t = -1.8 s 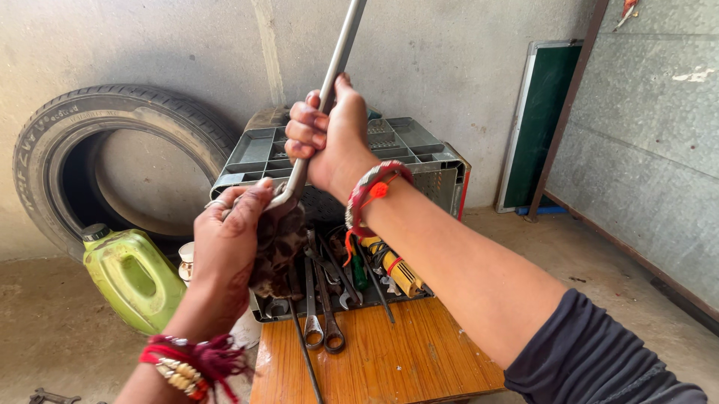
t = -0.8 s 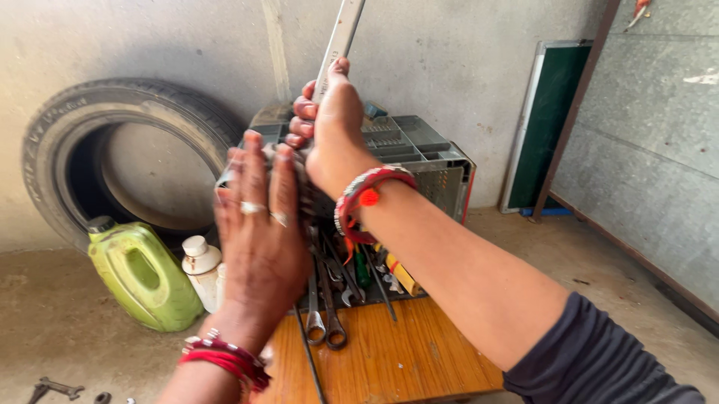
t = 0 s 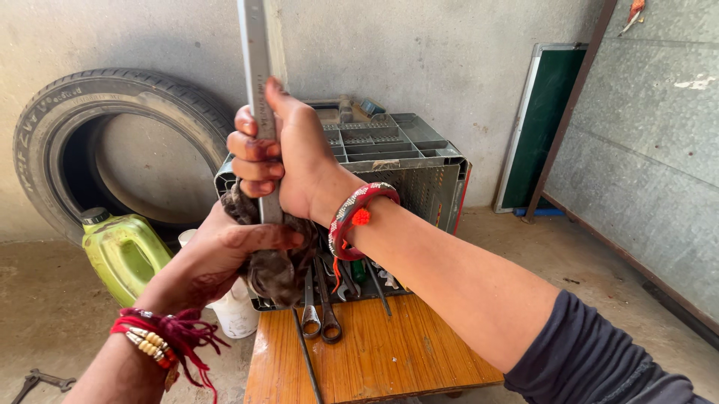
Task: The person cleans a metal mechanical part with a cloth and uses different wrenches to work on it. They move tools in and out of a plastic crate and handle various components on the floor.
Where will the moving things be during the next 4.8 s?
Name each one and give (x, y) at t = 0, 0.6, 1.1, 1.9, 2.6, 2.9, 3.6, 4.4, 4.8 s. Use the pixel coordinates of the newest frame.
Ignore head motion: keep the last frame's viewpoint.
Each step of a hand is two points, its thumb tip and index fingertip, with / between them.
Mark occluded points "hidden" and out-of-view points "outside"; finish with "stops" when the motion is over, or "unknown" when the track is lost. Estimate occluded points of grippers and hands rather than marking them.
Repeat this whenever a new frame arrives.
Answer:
large silver double-ended ring wrench: (262, 118) (292, 151) (271, 206) (139, 216) (176, 207) (174, 231) (233, 224) (298, 254) (312, 267)
dirty brown patterned cloth: (272, 254) (279, 231) (269, 215) (133, 212) (137, 186) (92, 228) (136, 167) (251, 177) (273, 186)
left hand: (289, 237)/(293, 205) (319, 231)/(298, 202) (288, 186)/(267, 168) (106, 188)/(73, 217) (155, 179)/(74, 164) (78, 205)/(20, 250) (142, 139)/(86, 143) (283, 183)/(229, 157) (301, 196)/(253, 169)
right hand: (274, 74)/(257, 129) (299, 54)/(268, 84) (248, 118)/(237, 125) (181, 242)/(216, 261) (215, 231)/(226, 220) (201, 252)/(222, 227) (211, 249)/(236, 253) (285, 270)/(293, 270) (304, 279)/(305, 271)

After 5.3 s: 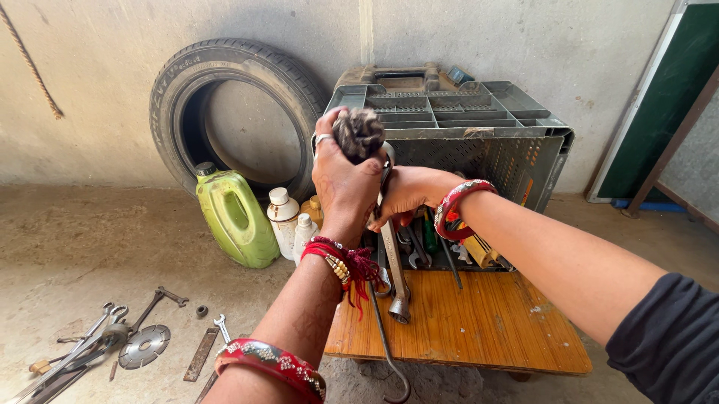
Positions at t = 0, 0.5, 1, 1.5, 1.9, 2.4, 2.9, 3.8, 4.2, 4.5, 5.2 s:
large silver double-ended ring wrench: (386, 229) (372, 222) (369, 220) (383, 222) stops
dirty brown patterned cloth: (359, 135) (383, 134) (364, 133) (373, 143) (373, 150) (370, 150) (370, 165) (367, 167) stops
left hand: (379, 149)/(342, 110) (397, 148)/(373, 103) (393, 138)/(359, 113) (382, 153)/(364, 125) (380, 165)/(361, 125) (377, 181)/(372, 142) (383, 188)/(376, 142) (373, 188)/(369, 145) stops
right hand: (375, 229)/(379, 223) (370, 188)/(367, 194) (364, 180)/(356, 175) (380, 167)/(372, 160) (385, 167)/(371, 157) (386, 159)/(371, 146) (375, 141)/(361, 136) (370, 137)/(355, 138) (368, 139)/(359, 141) stops

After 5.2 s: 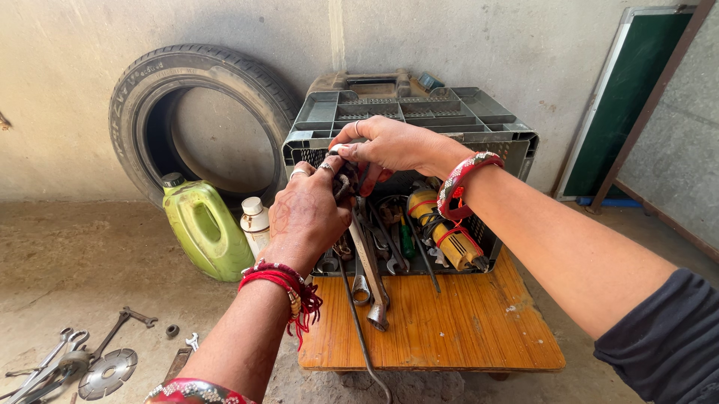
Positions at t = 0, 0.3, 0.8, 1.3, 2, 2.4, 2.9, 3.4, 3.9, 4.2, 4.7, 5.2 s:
left hand: (349, 202)/(341, 157) (349, 203)/(342, 157) (351, 203)/(340, 157) (350, 202)/(340, 157) (349, 201)/(341, 157) (350, 203)/(342, 156) (349, 202)/(341, 155) (351, 200)/(340, 157) (354, 200)/(340, 154) (358, 201)/(325, 154) (368, 194)/(319, 148) (367, 193)/(327, 169)

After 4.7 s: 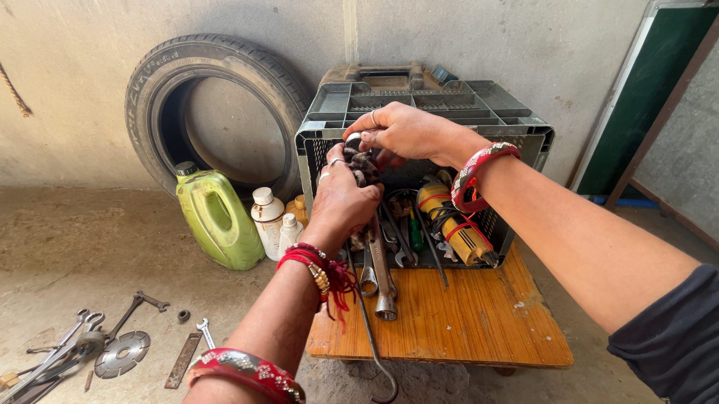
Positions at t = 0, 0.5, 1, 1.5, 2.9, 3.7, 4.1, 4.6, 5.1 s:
dirty brown patterned cloth: (362, 171) (359, 175) (360, 174) (366, 184) (374, 184) (376, 189) (378, 192) (376, 192) (380, 207)
left hand: (380, 186)/(333, 140) (379, 185)/(340, 161) (377, 186)/(338, 165) (381, 190)/(346, 176) (389, 196)/(351, 164) (392, 190)/(372, 185) (390, 199)/(365, 180) (392, 199)/(362, 174) (392, 208)/(368, 193)
right hand: (361, 139)/(345, 137) (347, 144)/(345, 142) (344, 144)/(347, 141) (338, 159)/(352, 141) (343, 150)/(351, 143) (349, 162)/(356, 142) stops

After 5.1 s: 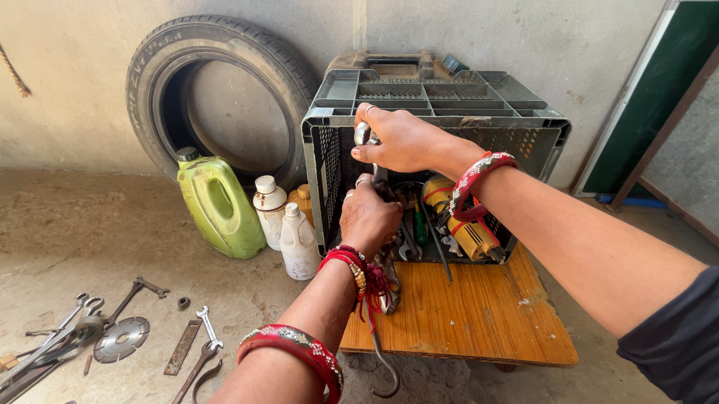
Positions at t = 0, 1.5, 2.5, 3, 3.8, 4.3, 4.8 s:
dirty brown patterned cloth: (385, 200) (350, 132) (348, 131) (348, 131) (347, 134) (358, 148) (359, 157)
left hand: (398, 202)/(374, 185) (374, 139)/(348, 125) (373, 142)/(342, 119) (370, 140)/(345, 123) (367, 144)/(341, 121) (377, 155)/(351, 139) (377, 157)/(348, 144)
right hand: (355, 153)/(363, 132) (357, 123)/(346, 127) (354, 122)/(346, 124) (354, 122)/(345, 123) (358, 123)/(347, 121) (357, 122)/(359, 118) (366, 129)/(348, 120)

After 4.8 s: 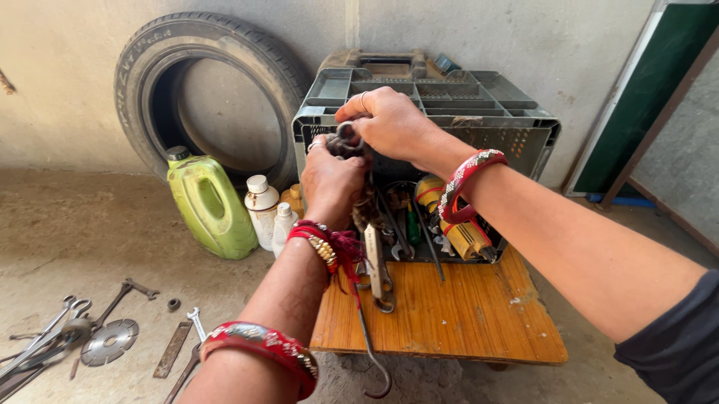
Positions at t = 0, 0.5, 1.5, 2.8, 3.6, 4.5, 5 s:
large silver double-ended ring wrench: (368, 222) (370, 216) (372, 178) (395, 209) (403, 229) (403, 229) hidden
dirty brown patterned cloth: (351, 157) (351, 199) (350, 167) (357, 201) (347, 228) (405, 211) (422, 176)
left hand: (368, 156)/(339, 143) (370, 173)/(345, 153) (360, 174)/(349, 152) (361, 210)/(351, 195) (362, 224)/(353, 203) (429, 211)/(424, 195) (425, 185)/(424, 175)
right hand: (357, 129)/(339, 119) (341, 149)/(341, 147) (368, 172)/(357, 157) (396, 260)/(378, 253) (409, 248)/(373, 211) (488, 250)/(446, 195) (462, 209)/(436, 189)

